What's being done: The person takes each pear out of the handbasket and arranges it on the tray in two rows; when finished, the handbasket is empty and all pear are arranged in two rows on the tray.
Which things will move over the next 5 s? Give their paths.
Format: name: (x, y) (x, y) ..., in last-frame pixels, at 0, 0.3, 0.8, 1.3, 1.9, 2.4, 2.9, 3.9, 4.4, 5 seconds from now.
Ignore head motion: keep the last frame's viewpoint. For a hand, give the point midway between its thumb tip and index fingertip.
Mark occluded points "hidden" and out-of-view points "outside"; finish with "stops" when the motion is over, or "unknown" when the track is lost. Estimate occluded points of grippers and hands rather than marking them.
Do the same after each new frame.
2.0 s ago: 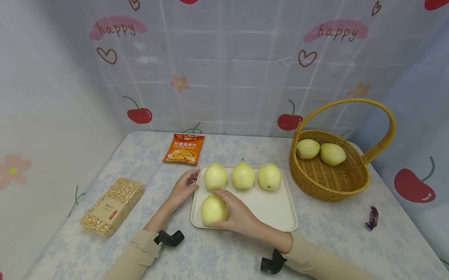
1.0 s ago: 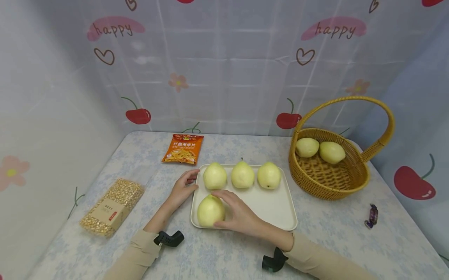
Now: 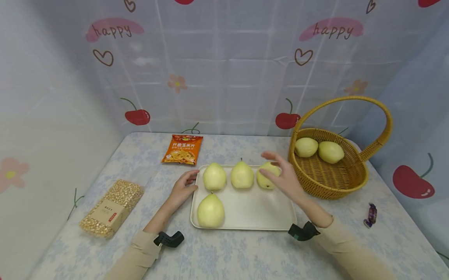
right hand: (263, 162) (301, 136) (317, 123) (313, 127) (312, 131) (310, 134) (307, 140) (304, 143) (307, 137) (314, 138)

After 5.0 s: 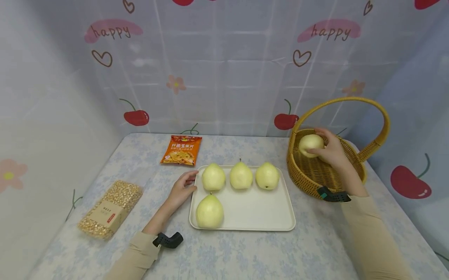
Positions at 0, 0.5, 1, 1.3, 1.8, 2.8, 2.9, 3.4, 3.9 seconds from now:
pale yellow-green pear: (311, 145) (304, 153) (276, 171) (264, 184) (248, 202) (245, 208) (246, 208) (242, 210) (242, 211)
right hand: (313, 138) (306, 148) (280, 169) (266, 182) (250, 200) (245, 206) (245, 206) (243, 208) (241, 208)

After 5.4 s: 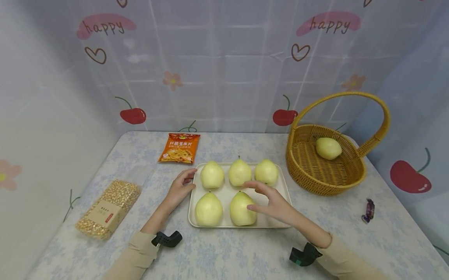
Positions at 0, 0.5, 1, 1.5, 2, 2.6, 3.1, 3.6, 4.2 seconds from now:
right hand: (247, 195) (261, 180) (296, 152) (327, 129) (335, 122) (329, 128) (330, 131) (330, 133) (331, 135)

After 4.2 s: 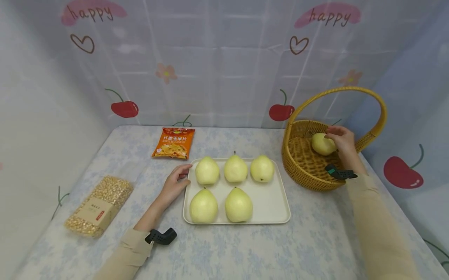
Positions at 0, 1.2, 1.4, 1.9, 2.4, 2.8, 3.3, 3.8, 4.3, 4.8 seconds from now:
pale yellow-green pear: (323, 144) (318, 147) (317, 146) (317, 146) (320, 141) (320, 136) (317, 142) (303, 164) (276, 190) (271, 201)
right hand: (327, 131) (320, 137) (319, 137) (318, 140) (321, 133) (323, 128) (322, 135) (307, 159) (278, 187) (271, 197)

